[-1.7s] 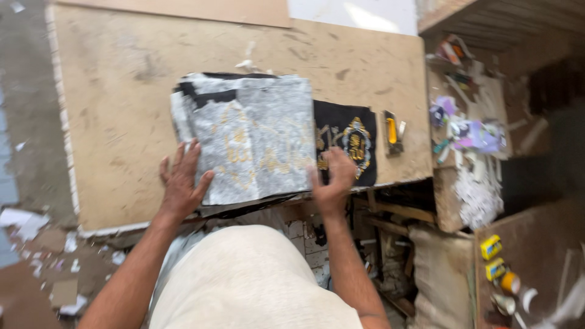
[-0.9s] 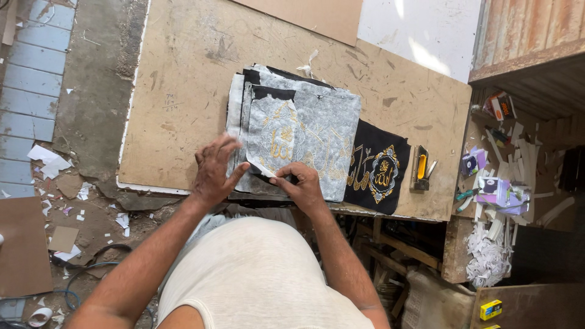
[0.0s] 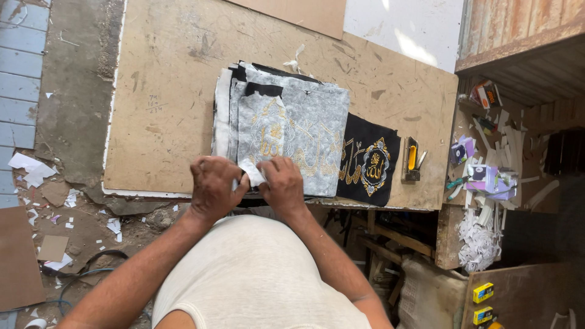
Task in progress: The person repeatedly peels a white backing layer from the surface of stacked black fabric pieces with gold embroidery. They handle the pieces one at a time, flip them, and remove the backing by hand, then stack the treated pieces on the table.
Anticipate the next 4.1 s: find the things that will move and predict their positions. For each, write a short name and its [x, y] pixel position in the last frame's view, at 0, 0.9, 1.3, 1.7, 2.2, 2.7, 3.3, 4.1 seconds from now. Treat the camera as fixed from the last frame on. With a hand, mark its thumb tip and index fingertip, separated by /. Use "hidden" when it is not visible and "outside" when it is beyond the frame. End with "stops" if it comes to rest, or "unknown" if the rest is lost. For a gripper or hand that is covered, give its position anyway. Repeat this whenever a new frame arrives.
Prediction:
white backing sheet: [292, 137] [288, 139] [288, 138] [288, 138] [289, 134] [292, 132] [292, 132] [297, 125]
left hand: [246, 178]/[238, 175] [244, 176]/[236, 163] [273, 173]/[273, 141] [273, 171]/[273, 141] [279, 167]/[274, 141] [280, 166]/[275, 142] [272, 169]/[268, 150] [247, 178]/[241, 173]
right hand: [263, 175]/[263, 167] [282, 171]/[295, 175] [266, 190]/[273, 180] [297, 180]/[307, 184] [326, 188]/[333, 190] [317, 184]/[335, 176] [332, 218]/[345, 207] [236, 142]/[240, 142]

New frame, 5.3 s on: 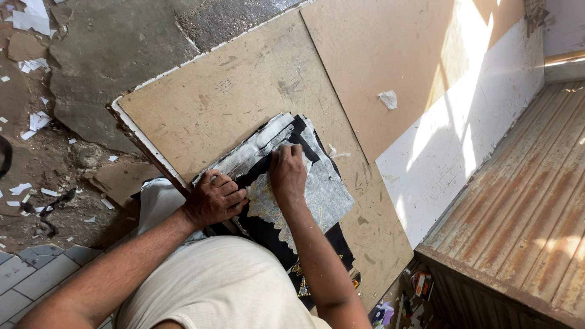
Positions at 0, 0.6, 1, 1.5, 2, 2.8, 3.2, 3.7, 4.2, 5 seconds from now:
white backing sheet: [302, 192] [298, 201] [304, 202] [302, 203] [293, 208] [307, 210] [370, 254] hidden hidden hidden
narrow white backing strip: hidden hidden hidden hidden hidden hidden [350, 222] [349, 226] [343, 258] hidden
left hand: [245, 201]/[243, 194] [266, 197]/[242, 193] [295, 189]/[294, 143] [297, 189]/[301, 148] [302, 196]/[307, 153] [306, 200]/[308, 155] [306, 199]/[308, 156] [305, 199]/[309, 157] [303, 195]/[309, 162] [237, 213]/[263, 179]
right hand: [274, 154]/[282, 152] [347, 165]/[345, 161] [293, 161]/[299, 158] [342, 168]/[342, 161] [306, 182]/[313, 190] [315, 215]/[326, 205] [374, 250]/[379, 256] [347, 214]/[341, 216] [347, 254]/[339, 255] [284, 274]/[288, 276]

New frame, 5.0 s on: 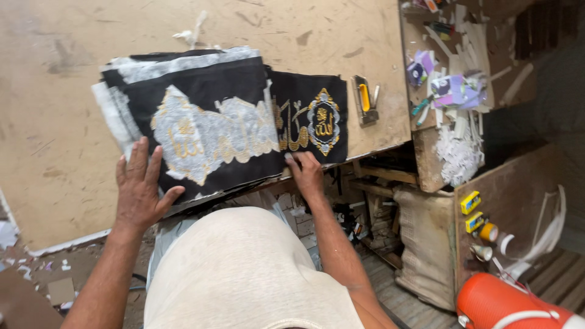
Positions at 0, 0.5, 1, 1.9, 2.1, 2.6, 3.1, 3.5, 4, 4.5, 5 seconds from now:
black fabric piece with gold embroidery: [210, 130] [210, 130] [210, 130] [196, 132] [216, 116] [336, 107] [309, 115] stops
black fabric piece with gold embroidery: hidden hidden hidden hidden [192, 133] [192, 133] [192, 133] [192, 133] [190, 131] [199, 129] [203, 123]
white backing sheet: hidden hidden hidden hidden [196, 128] [196, 128] [196, 128] [200, 126] [197, 125] [204, 123] [208, 118]
left hand: [183, 189]/[158, 148] [180, 212]/[135, 152] [176, 198]/[141, 152] [164, 188]/[138, 150] [168, 190]/[141, 150] [168, 192]/[143, 151] [174, 204]/[140, 152] [153, 192]/[135, 149] [171, 201]/[126, 161] [169, 191]/[144, 167] [163, 189]/[142, 166]
right hand: [289, 159]/[296, 154] [267, 201]/[276, 202] [165, 169]/[172, 165] [183, 201]/[181, 184] [243, 153]/[242, 155] [354, 153]/[347, 151] [227, 179]/[240, 156] [183, 190]/[182, 184] [173, 186]/[186, 186] [174, 176]/[176, 173] [181, 150]/[183, 148]

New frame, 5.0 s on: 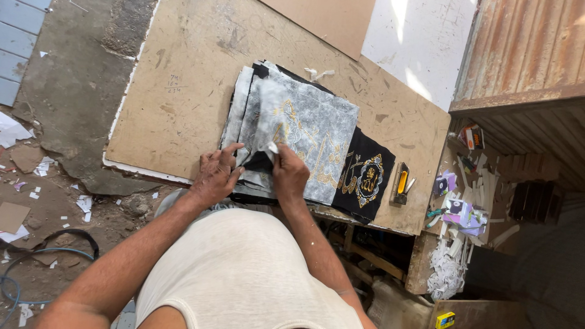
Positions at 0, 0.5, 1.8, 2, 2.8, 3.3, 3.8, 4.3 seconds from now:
white backing scrap: hidden hidden [293, 177] [304, 169] [334, 191] [299, 242] hidden hidden
left hand: [239, 171]/[240, 144] [245, 173]/[251, 148] [275, 171]/[274, 138] [276, 175]/[282, 144] [283, 175]/[283, 145] [284, 175]/[284, 145] [250, 190]/[249, 180] [253, 184]/[249, 170]
right hand: [274, 149]/[275, 148] [254, 165]/[257, 163] [280, 181]/[300, 168] [313, 166]/[315, 166] [350, 190]/[350, 189] [301, 272]/[310, 270] [269, 174]/[276, 149] [248, 148]/[247, 141]

